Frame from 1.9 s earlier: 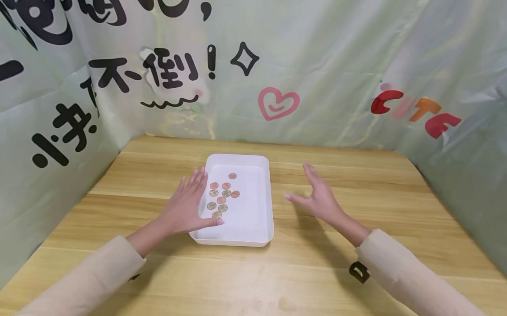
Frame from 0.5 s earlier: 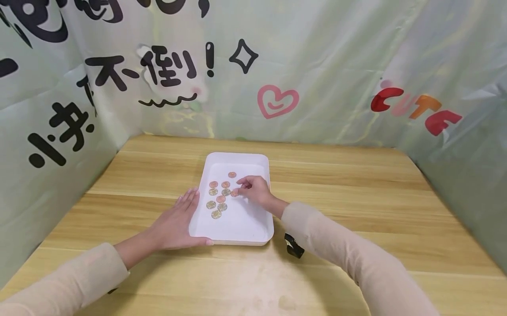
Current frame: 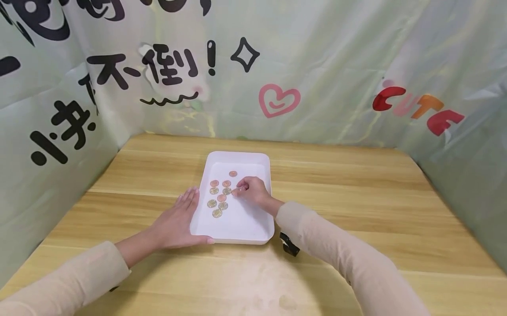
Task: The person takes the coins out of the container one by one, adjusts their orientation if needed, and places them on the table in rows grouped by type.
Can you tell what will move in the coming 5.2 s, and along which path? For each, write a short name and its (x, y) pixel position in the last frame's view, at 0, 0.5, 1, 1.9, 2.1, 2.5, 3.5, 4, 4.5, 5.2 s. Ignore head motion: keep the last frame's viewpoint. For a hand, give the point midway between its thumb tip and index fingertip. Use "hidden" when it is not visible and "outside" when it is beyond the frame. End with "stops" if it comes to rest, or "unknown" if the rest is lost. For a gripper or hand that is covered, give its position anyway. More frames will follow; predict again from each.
copper coin: (235, 192) (235, 192) (237, 191) (264, 177) (274, 179) (285, 184) (287, 190) hidden hidden (286, 189)
right hand: (239, 192) (240, 193) (244, 191) (273, 178) (283, 179) (293, 185) (296, 189) (282, 180) (253, 183) (229, 203)

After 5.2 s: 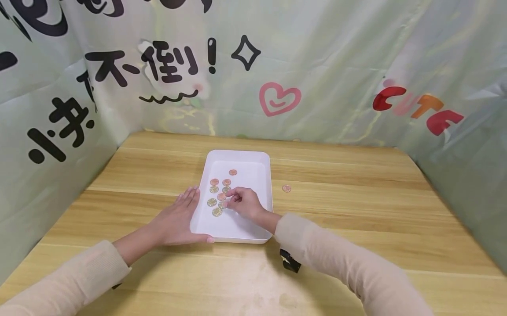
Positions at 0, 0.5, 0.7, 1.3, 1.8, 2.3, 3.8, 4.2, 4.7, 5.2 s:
gold coin: (222, 205) (222, 205) (222, 204) (225, 204) (231, 203) (259, 193) (289, 208) stops
right hand: (229, 202) (227, 204) (227, 204) (228, 206) (237, 202) (266, 194) (297, 207) (273, 188) (232, 199) (223, 214)

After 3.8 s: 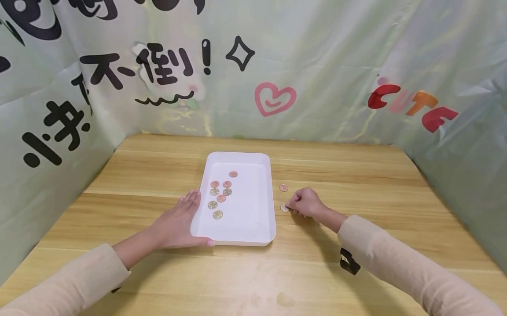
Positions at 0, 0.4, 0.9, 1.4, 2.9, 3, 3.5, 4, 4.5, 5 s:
gold coin: (218, 214) (218, 214) (218, 214) (217, 215) (245, 199) (249, 196) (286, 198) (303, 209) stops
right hand: (294, 206) (270, 187) (228, 199) (220, 215) (251, 198) (258, 196) (295, 199) (312, 209) (314, 209) (297, 190)

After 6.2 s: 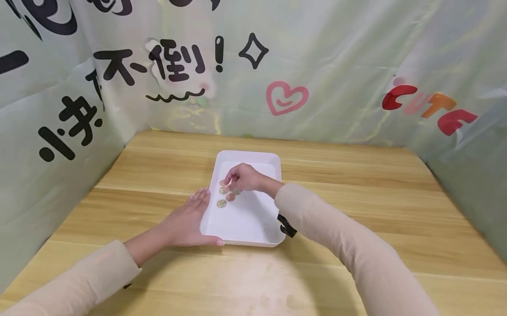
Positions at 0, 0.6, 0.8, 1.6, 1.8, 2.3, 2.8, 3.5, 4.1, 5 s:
copper coin: (231, 197) (230, 198) (230, 197) (231, 186) (234, 183) (252, 187) (276, 190) (305, 189) (314, 191) (313, 191)
right hand: (230, 188) (232, 198) (233, 198) (238, 185) (240, 183) (260, 186) (284, 190) (313, 190) (322, 192) (320, 183)

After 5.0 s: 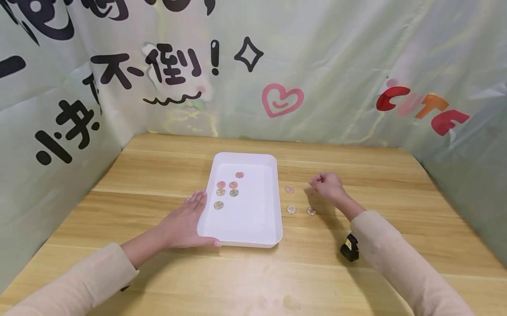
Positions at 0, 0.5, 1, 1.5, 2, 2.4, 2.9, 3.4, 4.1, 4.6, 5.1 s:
gold coin: (219, 205) (219, 205) (219, 205) (219, 205) (219, 205) (217, 205) (216, 202) (219, 190) (249, 182) (275, 183) (295, 187)
right hand: (316, 184) (287, 176) (238, 171) (217, 192) (220, 205) (221, 205) (221, 204) (224, 190) (255, 182) (283, 184) (304, 188)

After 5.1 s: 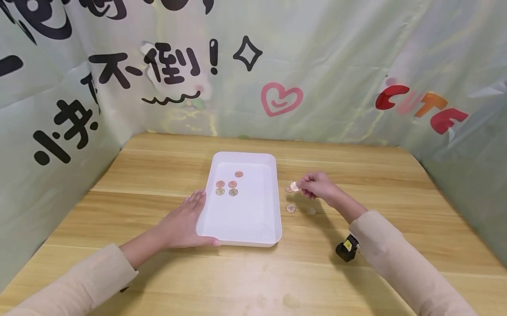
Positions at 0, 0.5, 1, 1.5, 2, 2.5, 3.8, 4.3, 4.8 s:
gold coin: (295, 186) (312, 195) (325, 208) (331, 211) stops
right hand: (303, 188) (321, 197) (332, 210) (339, 214) (341, 209) (314, 182) (234, 166) (236, 187) (237, 192)

